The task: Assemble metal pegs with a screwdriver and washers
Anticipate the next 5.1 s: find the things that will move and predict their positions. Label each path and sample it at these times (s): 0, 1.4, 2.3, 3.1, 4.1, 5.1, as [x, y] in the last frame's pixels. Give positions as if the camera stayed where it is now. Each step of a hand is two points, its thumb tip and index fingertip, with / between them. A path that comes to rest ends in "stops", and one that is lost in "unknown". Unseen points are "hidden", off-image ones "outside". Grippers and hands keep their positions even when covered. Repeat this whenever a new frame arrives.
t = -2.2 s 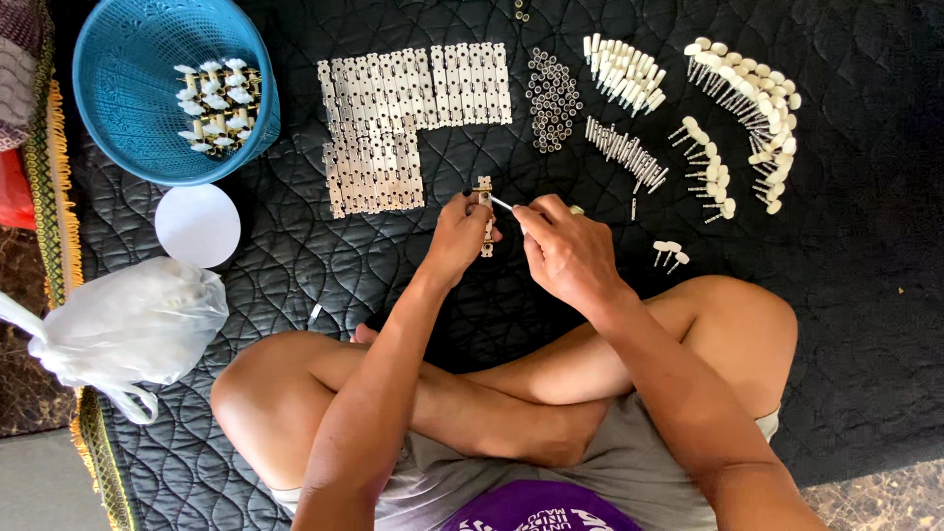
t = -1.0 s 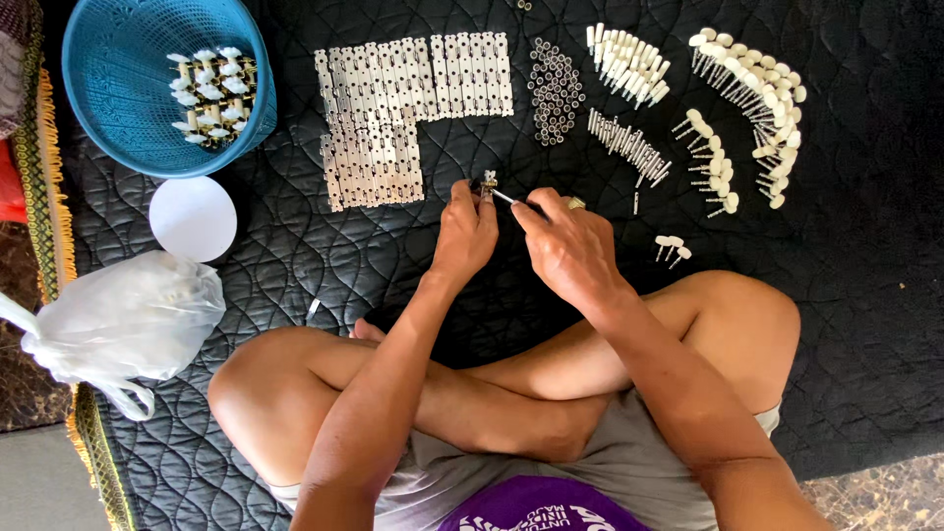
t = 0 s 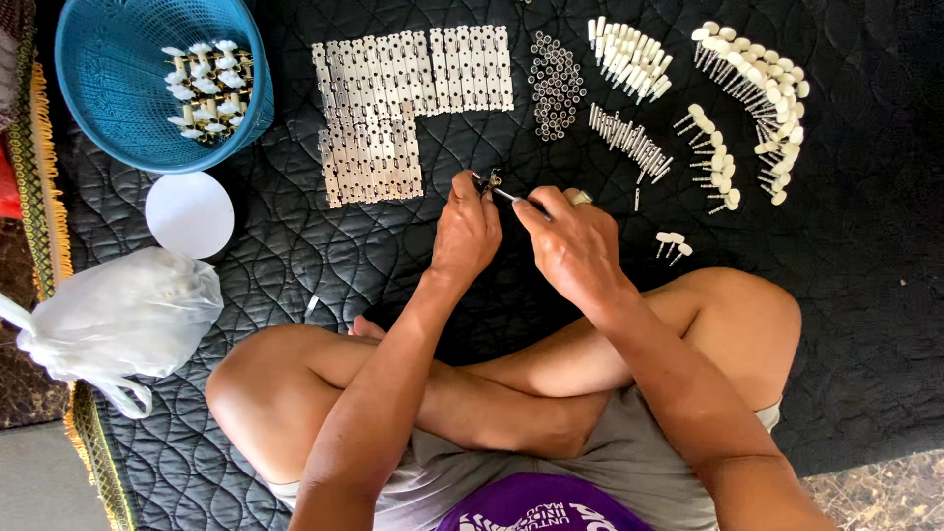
assembled three-peg guitar tuner: [487, 187] [483, 183] [480, 179] [476, 179] stops
left hand: [483, 196]/[471, 173] [477, 192]/[465, 168] [477, 192]/[463, 167] [477, 191]/[463, 166] [473, 189]/[461, 159] [479, 185]/[464, 154]
right hand: [540, 213]/[518, 206] [520, 220]/[533, 191] [525, 219]/[536, 205] [528, 211]/[537, 202] [524, 216]/[522, 200] [525, 210]/[519, 200]

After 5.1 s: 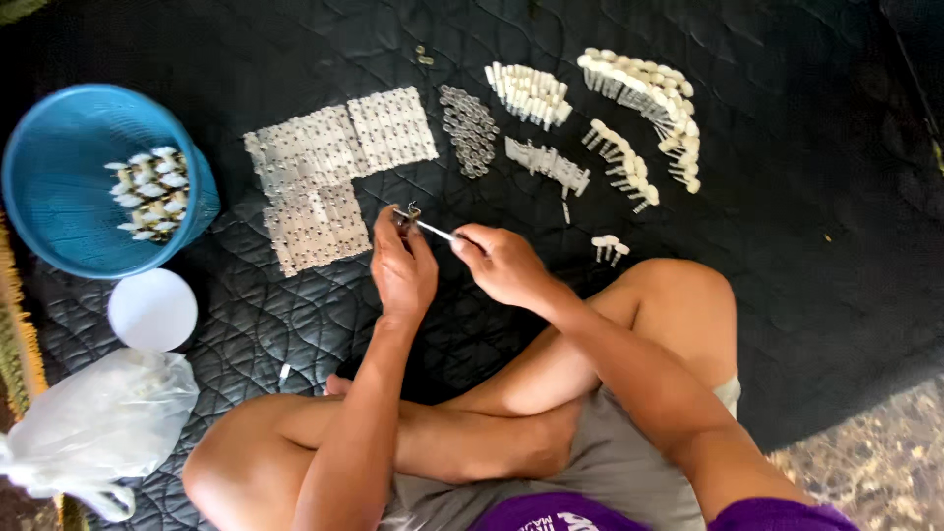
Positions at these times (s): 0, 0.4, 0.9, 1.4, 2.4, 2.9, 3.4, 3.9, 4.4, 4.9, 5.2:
black-handled screwdriver: [453, 239] [471, 244] hidden hidden hidden hidden hidden hidden hidden hidden hidden
assembled three-peg guitar tuner: [407, 220] [415, 226] [451, 235] [444, 226] [443, 235] [443, 235] [427, 218] [416, 223] stops
left hand: [414, 231]/[394, 207] [418, 222]/[412, 201] [459, 248]/[457, 230] [430, 222]/[424, 207] [413, 224]/[424, 221] [407, 218]/[422, 212] [419, 225]/[391, 196] [401, 220]/[384, 195] [398, 220]/[382, 194] [400, 220]/[386, 201] [397, 219]/[384, 202]
right hand: [456, 246]/[451, 237] [475, 263]/[477, 240] [457, 238]/[456, 219] [464, 230]/[463, 218] [467, 219]/[459, 220] [467, 216]/[459, 221] [459, 227]/[446, 230] [449, 244]/[438, 230] [452, 235]/[439, 227] [446, 238]/[441, 229] [444, 245]/[440, 234]

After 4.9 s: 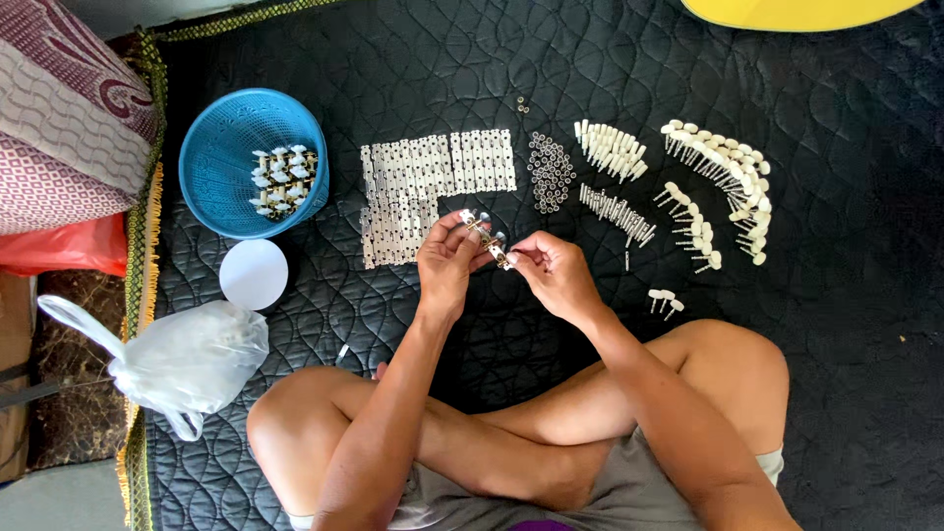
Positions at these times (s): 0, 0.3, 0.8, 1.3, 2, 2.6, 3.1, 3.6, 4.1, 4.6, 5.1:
assembled three-peg guitar tuner: [488, 240] [486, 239] [485, 240] [493, 235] [280, 181] [297, 184] [305, 183] stops
perforated metal tuner plate: [436, 227] [436, 227] [436, 227] [436, 227] [436, 227] [436, 227] [436, 227] [436, 227] [436, 227] [446, 224] [458, 221]
left hand: [475, 234]/[466, 216] [472, 232]/[464, 216] [471, 233]/[463, 215] [463, 232]/[464, 212] [420, 231]/[423, 219] [368, 306]/[373, 292] [423, 237]/[428, 223] [466, 230]/[472, 215] [456, 224]/[472, 229] [389, 241]/[381, 227] [421, 231]/[417, 219]
right hand: [511, 256]/[508, 249] [508, 261]/[507, 252] [510, 252]/[505, 248] [520, 249]/[510, 244] [277, 171]/[277, 176] [295, 171]/[293, 182] [309, 177]/[310, 183] [255, 154]/[263, 163] [562, 246]/[551, 241] [460, 248]/[460, 249] [465, 232]/[469, 240]

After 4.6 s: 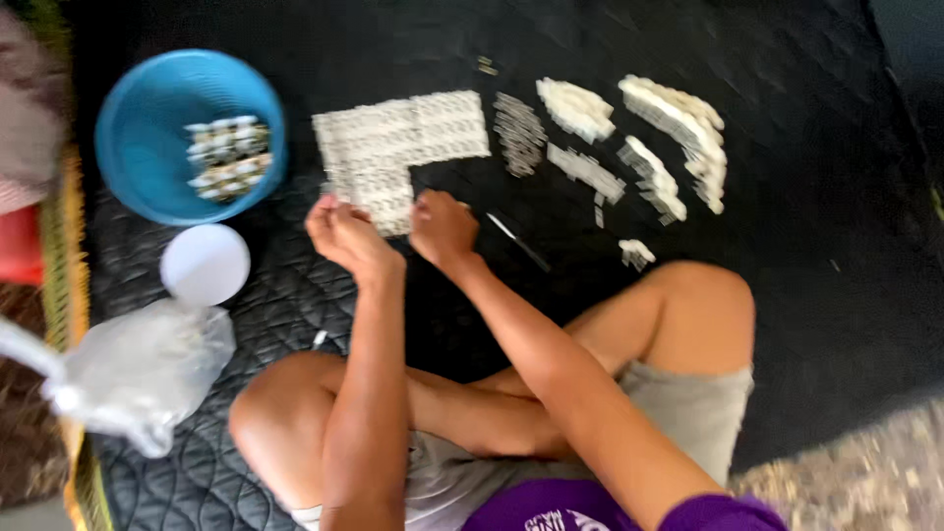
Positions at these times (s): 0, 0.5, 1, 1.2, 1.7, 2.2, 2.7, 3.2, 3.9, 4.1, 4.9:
perforated metal tuner plate: [403, 190] [418, 184] [473, 218] [445, 226] [433, 274] [431, 296] [477, 285] [488, 290] [501, 308] [512, 289] [547, 233]
metal tuning peg with white knob: [627, 251] [627, 251] [627, 251] [627, 251] [627, 251] [627, 251] [627, 251] [620, 249] [608, 252] [565, 273] [549, 236]
left hand: [346, 208]/[335, 195] [379, 196]/[374, 183] [470, 206]/[483, 203] [443, 219]/[457, 217] [436, 271]/[442, 254] [427, 281]/[435, 267] [476, 280]/[484, 263] [485, 279]/[494, 266] [494, 293]/[502, 276] [501, 274]/[514, 266] [533, 237]/[546, 245]
right hand: [421, 213]/[421, 214] [425, 195]/[429, 204] [482, 238]/[491, 242] [502, 296]/[500, 288] [501, 328]/[502, 326] [647, 245]/[639, 240] [633, 263]/[632, 239] [623, 271]/[623, 252] [630, 284]/[622, 263] [592, 296]/[586, 290] [564, 235]/[555, 237]

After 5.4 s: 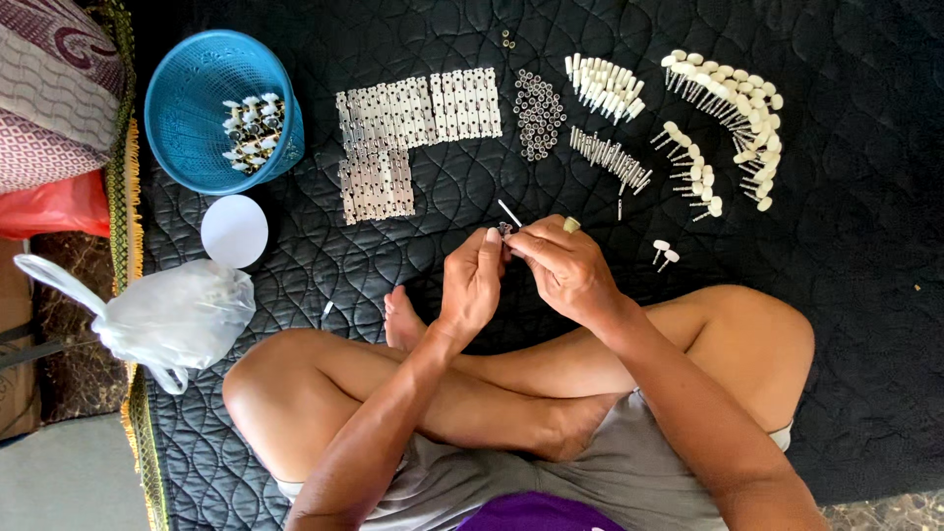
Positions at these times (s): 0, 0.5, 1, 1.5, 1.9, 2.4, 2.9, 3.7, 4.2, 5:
perforated metal tuner plate: [503, 237] [499, 241] [497, 244] [506, 238] [504, 237] [437, 203] [441, 183] [423, 179] [420, 183] [427, 186]
metal tuning peg with white knob: [512, 240] [506, 246] [507, 250] [513, 239] [511, 238] [510, 224] [502, 235] [499, 230] [496, 228] [490, 232]
left hand: [487, 229]/[509, 260] [479, 232]/[502, 266] [480, 233]/[500, 269] [496, 254]/[512, 263] [492, 250]/[507, 262] [437, 201]/[434, 203] [440, 185]/[430, 191] [444, 209]/[427, 175] [445, 240]/[430, 204] [453, 253]/[439, 222]
right hand: [514, 240]/[504, 241] [513, 244]/[501, 246] [509, 251]/[507, 247] [517, 239]/[516, 232] [515, 237]/[515, 230] [514, 228]/[515, 221] [507, 238]/[506, 229] [504, 231]/[504, 225] [502, 229]/[501, 224] [497, 233]/[496, 228]

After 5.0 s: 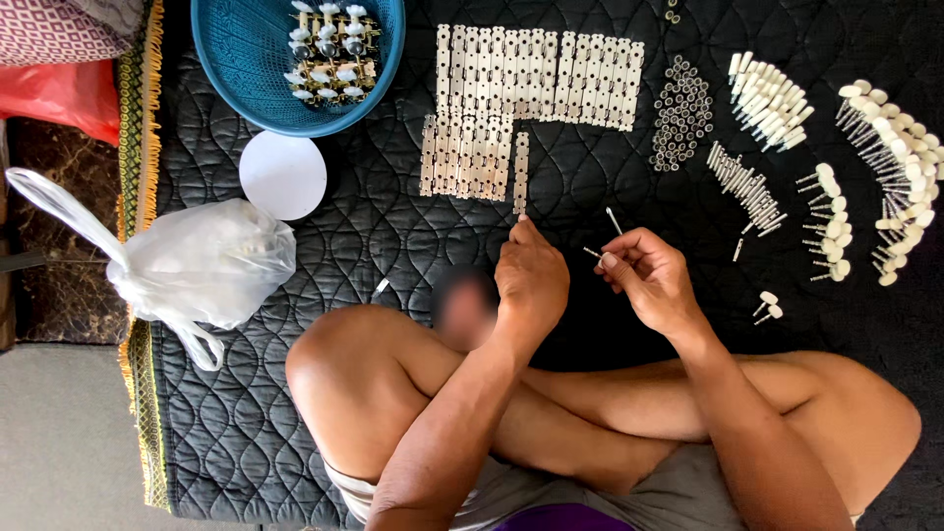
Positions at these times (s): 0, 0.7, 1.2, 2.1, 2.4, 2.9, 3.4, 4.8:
perforated metal tuner plate: [504, 159] [504, 159] [500, 157] [560, 152] [654, 200] [686, 226] [621, 231] [640, 249]
metal tuning peg with white knob: [596, 255] [595, 258] [594, 261] [630, 239] [671, 238] [683, 238] [640, 261] [679, 261]
left hand: [531, 257]/[522, 217] [470, 218]/[483, 224] [504, 202]/[506, 207] [551, 202]/[549, 218] [635, 246]/[627, 261] [678, 275]/[665, 283] [617, 221]/[651, 223] [644, 251]/[660, 276]
right hand: [605, 259]/[604, 252] [603, 261]/[602, 253] [603, 267]/[601, 258] [631, 247]/[628, 233] [672, 241]/[673, 230] [686, 241]/[683, 230] [642, 265]/[633, 255] [688, 258]/[683, 265]

